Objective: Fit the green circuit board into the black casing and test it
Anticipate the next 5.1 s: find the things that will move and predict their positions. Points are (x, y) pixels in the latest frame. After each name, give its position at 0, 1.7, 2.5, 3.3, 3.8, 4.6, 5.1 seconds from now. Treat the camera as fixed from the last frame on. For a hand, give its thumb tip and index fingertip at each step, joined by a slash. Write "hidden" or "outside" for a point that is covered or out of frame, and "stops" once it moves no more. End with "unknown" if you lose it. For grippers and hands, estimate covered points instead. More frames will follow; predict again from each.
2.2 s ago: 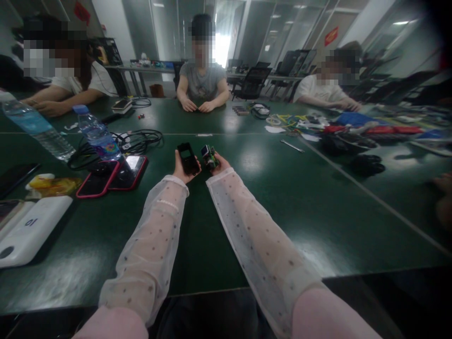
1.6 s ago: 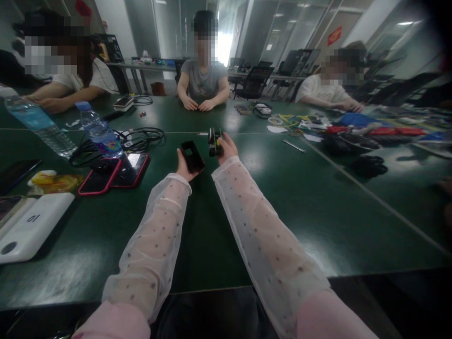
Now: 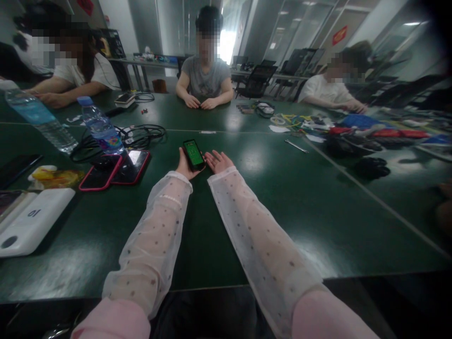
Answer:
black plastic casing: (193, 156) (208, 159) (215, 156) (217, 156) (217, 155) (213, 155) (209, 147)
green circuit board: (194, 153) hidden hidden hidden hidden hidden (219, 156)
left hand: (180, 148)/(200, 150) (199, 145)/(208, 153) (209, 148)/(211, 157) (212, 152)/(212, 155) (211, 152)/(210, 154) (219, 151)/(215, 156) (210, 144)/(207, 149)

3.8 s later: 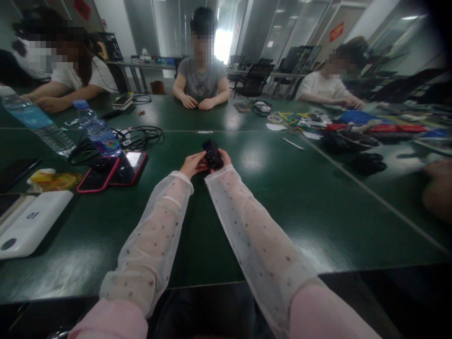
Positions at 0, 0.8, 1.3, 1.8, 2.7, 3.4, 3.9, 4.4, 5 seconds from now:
black plastic casing: (213, 154) (209, 155) (204, 147) (192, 156) (192, 157) (194, 157) (194, 157) (193, 156) (190, 158)
green circuit board: hidden hidden (215, 156) (214, 154) (213, 155) (213, 154) (213, 155) (212, 153) (194, 148)
left hand: (207, 151)/(206, 154) (215, 151)/(211, 156) (206, 144)/(203, 149) (181, 142)/(201, 150) (182, 146)/(204, 153) (184, 146)/(207, 152) (183, 146)/(204, 151) (178, 148)/(198, 152) (178, 148)/(198, 148)
right hand: (219, 147)/(212, 148) (218, 147)/(210, 149) (218, 150)/(211, 149) (220, 150)/(211, 148) (219, 150)/(210, 148) (219, 150)/(209, 148) (218, 150)/(209, 148) (215, 145)/(215, 141) (195, 144)/(197, 133)

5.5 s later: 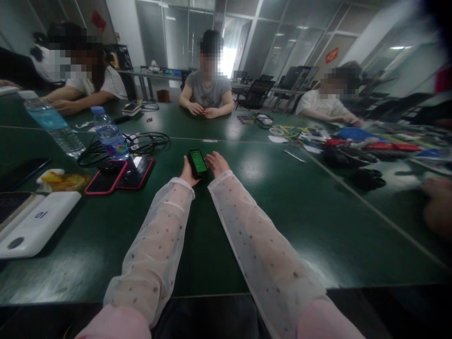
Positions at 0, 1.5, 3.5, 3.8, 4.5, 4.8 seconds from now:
black plastic casing: (197, 164) (197, 164) (210, 161) (212, 161) (208, 155) (198, 158)
green circuit board: (198, 161) (198, 162) hidden hidden (218, 162) (218, 163)
left hand: (185, 156)/(204, 157) (188, 154)/(206, 159) (213, 160)/(211, 162) (217, 161)/(209, 158) (211, 155)/(205, 150) (192, 148)/(202, 154)
right hand: (216, 153)/(215, 152) (221, 160)/(216, 158) (218, 159)/(214, 156) (217, 158)/(210, 159) (222, 161)/(216, 156) (222, 161)/(214, 156)

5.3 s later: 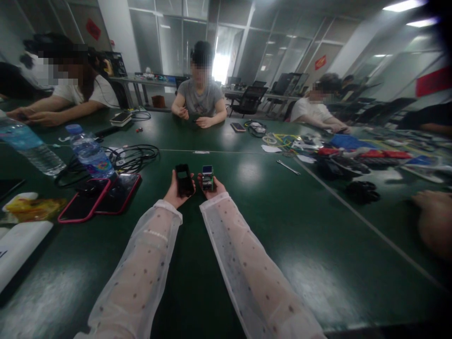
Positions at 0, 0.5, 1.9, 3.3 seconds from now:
green circuit board: (208, 178) (207, 178) (205, 174) (188, 179)

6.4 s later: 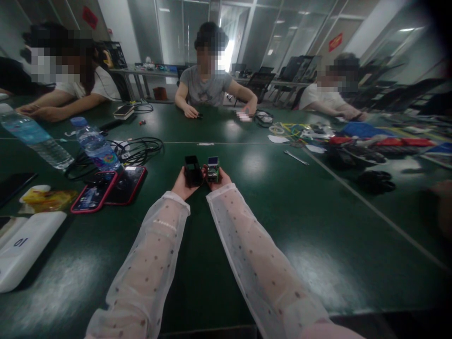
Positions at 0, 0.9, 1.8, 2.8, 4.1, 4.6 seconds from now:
green circuit board: (213, 169) (211, 170) (218, 165) (194, 168) (190, 168) (190, 167)
right hand: (218, 167)/(208, 163) (216, 167)/(207, 165) (220, 160)/(223, 157) (194, 161)/(197, 154) (225, 166)/(216, 165) (225, 166)/(216, 165)

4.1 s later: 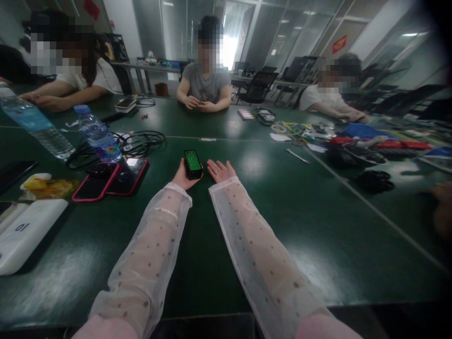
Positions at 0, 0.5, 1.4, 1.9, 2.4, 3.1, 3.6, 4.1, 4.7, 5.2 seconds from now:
black plastic casing: (193, 165) (192, 165) (193, 165) (197, 164) (209, 160) (216, 158) (204, 155) (194, 157) (188, 161) (188, 162)
green circuit board: (193, 161) (193, 160) (195, 161) (203, 161) hidden hidden (216, 162) stops
left hand: (185, 158)/(198, 159) (184, 157)/(196, 159) (187, 157)/(197, 160) (196, 158)/(201, 160) unknown

